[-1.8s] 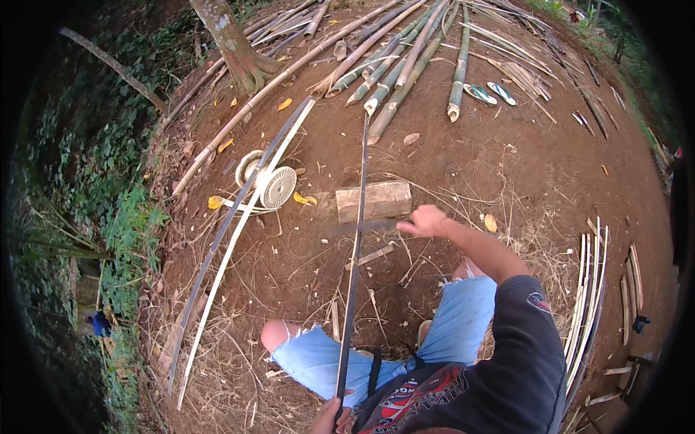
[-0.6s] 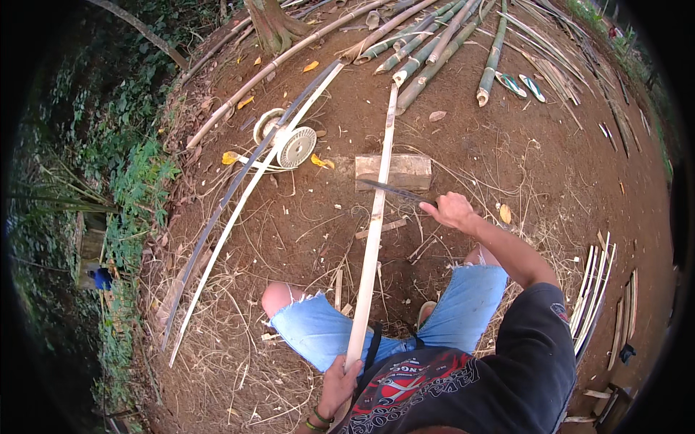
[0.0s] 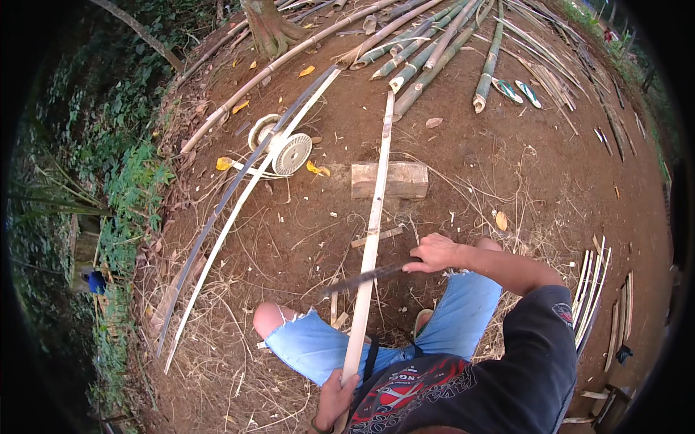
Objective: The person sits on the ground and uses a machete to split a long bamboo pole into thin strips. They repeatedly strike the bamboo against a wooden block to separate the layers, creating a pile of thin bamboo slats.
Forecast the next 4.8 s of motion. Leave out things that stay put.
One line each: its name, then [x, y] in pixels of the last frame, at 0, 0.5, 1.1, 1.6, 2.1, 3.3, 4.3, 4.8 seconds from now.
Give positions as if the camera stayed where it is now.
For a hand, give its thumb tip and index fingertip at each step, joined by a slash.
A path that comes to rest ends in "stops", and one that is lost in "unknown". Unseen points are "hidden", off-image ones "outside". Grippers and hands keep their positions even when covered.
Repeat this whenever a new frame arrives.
machete with dark blade: [375, 275] [388, 238] [400, 189] [381, 229] [408, 189] [365, 274] [377, 225] [369, 260]
left hand: [358, 375]/[351, 375] [353, 381]/[356, 384] [345, 385]/[352, 381] [337, 392]/[337, 384] [323, 406]/[329, 400] [362, 374]/[367, 379] stops
right hand: [406, 259]/[430, 253] [413, 239]/[433, 234] [422, 205]/[441, 211] [410, 229]/[432, 225] [434, 199]/[453, 205] [401, 271]/[420, 265] [403, 238]/[424, 242] [399, 245]/[419, 242]

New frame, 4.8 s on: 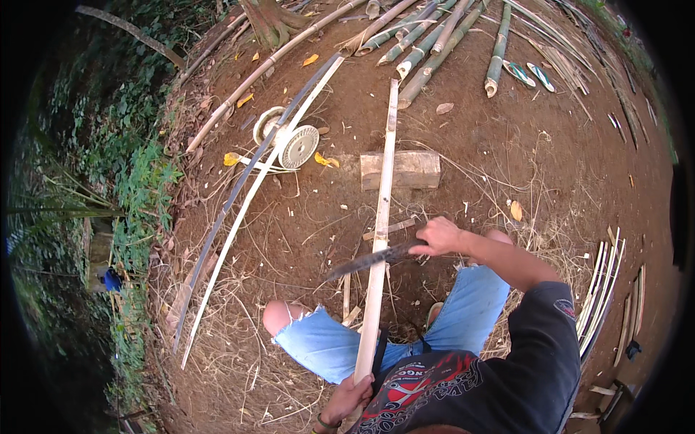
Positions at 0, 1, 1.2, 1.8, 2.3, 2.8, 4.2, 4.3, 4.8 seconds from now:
machete with dark blade: [380, 256] [390, 190] [385, 245] [395, 178] [379, 216] [391, 200] [393, 232] [409, 189] [411, 172]
long flat bamboo slat: [380, 247] [376, 247] [374, 251] [374, 249] [368, 252] [370, 255] [369, 320] [379, 290] [381, 256]
left hand: [371, 377]/[374, 381] [363, 390]/[366, 390] [364, 391]/[368, 391] [364, 375]/[367, 378] [364, 373]/[367, 376] [364, 375]/[366, 379] [380, 277]/[379, 286] [385, 279]/[384, 286] [383, 296]/[380, 310]
right hand: [410, 240]/[431, 236] [411, 207]/[433, 212] [411, 229]/[431, 223] [414, 195]/[436, 202] [410, 217]/[429, 214] [414, 208]/[434, 212] [417, 218]/[428, 211] [425, 203]/[436, 200] [434, 197]/[449, 203]

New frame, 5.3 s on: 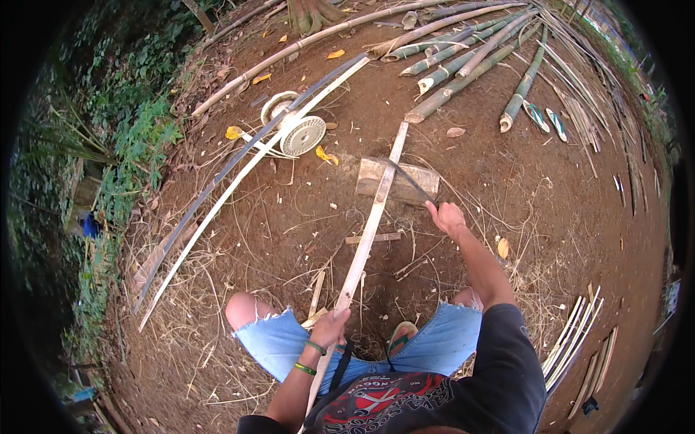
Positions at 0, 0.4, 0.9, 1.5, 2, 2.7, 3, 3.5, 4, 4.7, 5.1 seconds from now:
machete with dark blade: [412, 181] [419, 177] [389, 217] [391, 230] [393, 230] [390, 215] [397, 209] [428, 179] [411, 195] [413, 194] [393, 222]
long flat bamboo slat: [357, 266] [359, 270] [356, 272] [358, 276] [356, 272] [356, 273] [355, 277] stops
left hand: [347, 311]/[343, 324] [346, 326]/[341, 340] [344, 328]/[340, 341] [342, 341]/[342, 349] [338, 337]/[342, 346] [340, 333]/[344, 343] [338, 338]/[341, 348] [333, 351]/[334, 360] [330, 357]/[330, 364] [325, 369]/[321, 378] [321, 373]/[317, 383]
right hand: [422, 210]/[438, 220] [429, 208]/[443, 220] [412, 239]/[428, 242] [421, 239]/[440, 241] [418, 244]/[435, 247] [414, 232]/[434, 240] [415, 237]/[435, 242] [438, 203]/[452, 217] [434, 215]/[450, 227] [435, 215]/[450, 225] [428, 225]/[446, 233]

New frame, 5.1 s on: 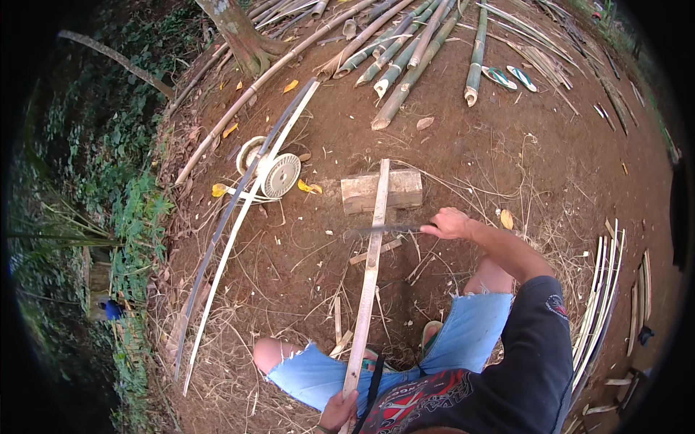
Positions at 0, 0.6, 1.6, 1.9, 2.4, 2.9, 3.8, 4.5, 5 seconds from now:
machete with dark blade: [390, 229] [389, 214] [405, 180] [409, 188] [405, 181] [417, 167] [385, 193] [455, 105] [438, 157]
long flat bamboo slat: [367, 295] [365, 294] [368, 291] [367, 292] [362, 294] [366, 283] [378, 265] [377, 261] [369, 266]
left hand: [357, 391]/[356, 401] [350, 398]/[351, 404] [349, 399]/[349, 400] [347, 401]/[343, 402] [374, 323]/[346, 312] [373, 290]/[375, 296] [378, 306]/[373, 310] [375, 313]/[371, 318] [368, 308]/[374, 316]
right hand: [424, 222]/[445, 223] [424, 218]/[444, 218] [422, 197]/[440, 205] [428, 210]/[444, 212] [429, 211]/[437, 208] [436, 204]/[444, 205] [442, 188]/[444, 186] [468, 137]/[476, 143] [443, 186]/[445, 187]

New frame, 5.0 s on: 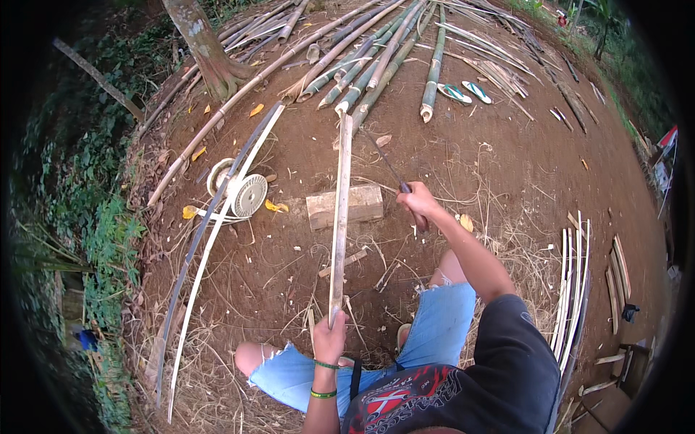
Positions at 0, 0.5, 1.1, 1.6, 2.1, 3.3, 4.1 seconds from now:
machete with dark blade: [392, 170] [374, 211] [400, 167] [327, 236] [315, 262] [341, 185] [374, 137]
long flat bamboo slat: [337, 273] [334, 280] [334, 278] [335, 274] [332, 282] [330, 285] [293, 260]
left hand: [340, 312]/[346, 320] [329, 311]/[345, 321] [324, 311]/[340, 323] [328, 304]/[338, 319] [322, 301]/[334, 321] [319, 306]/[331, 329] [311, 342]/[315, 360]
right hand: [399, 196]/[401, 197] [394, 240]/[398, 234] [417, 179]/[404, 197] [371, 256]/[385, 252] [368, 285]/[379, 277] [386, 207]/[390, 207] [360, 169]/[366, 177]

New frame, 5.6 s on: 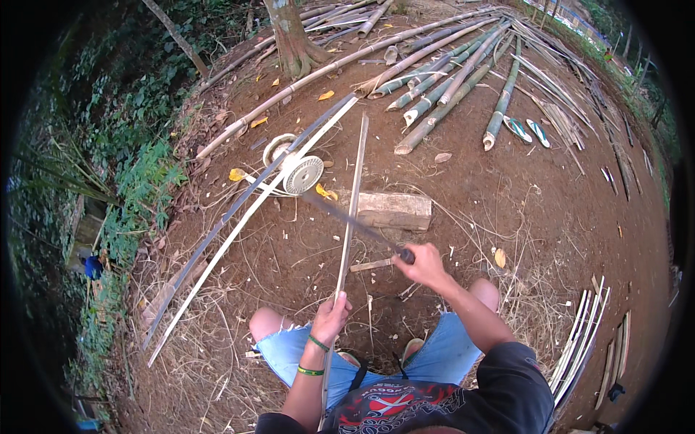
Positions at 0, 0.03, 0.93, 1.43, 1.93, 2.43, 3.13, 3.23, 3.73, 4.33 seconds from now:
machete with dark blade: [362, 228] [352, 245] [405, 181] [406, 192] [393, 207] [381, 235] [355, 275] [357, 296] [373, 256] [411, 205]
long flat bamboo slat: [343, 266] [343, 268] [367, 276] [369, 271] [363, 270] [372, 271] [365, 271] [364, 270] [380, 278] [378, 282]
left hand: [341, 293]/[349, 310] [341, 293]/[348, 308] [362, 309]/[355, 316] [365, 307]/[358, 314] [362, 306]/[356, 314] [369, 311]/[363, 319] [362, 306]/[365, 322] [361, 307]/[362, 322] [375, 315]/[370, 330] [373, 323]/[368, 337]
right hand: [395, 259]/[408, 261] [390, 268]/[402, 269] [431, 223]/[435, 226] [442, 220]/[445, 222] [436, 235]/[439, 233] [439, 227]/[440, 225] [410, 280]/[410, 273] [408, 287]/[408, 278] [431, 256]/[432, 254] [459, 227]/[459, 225]

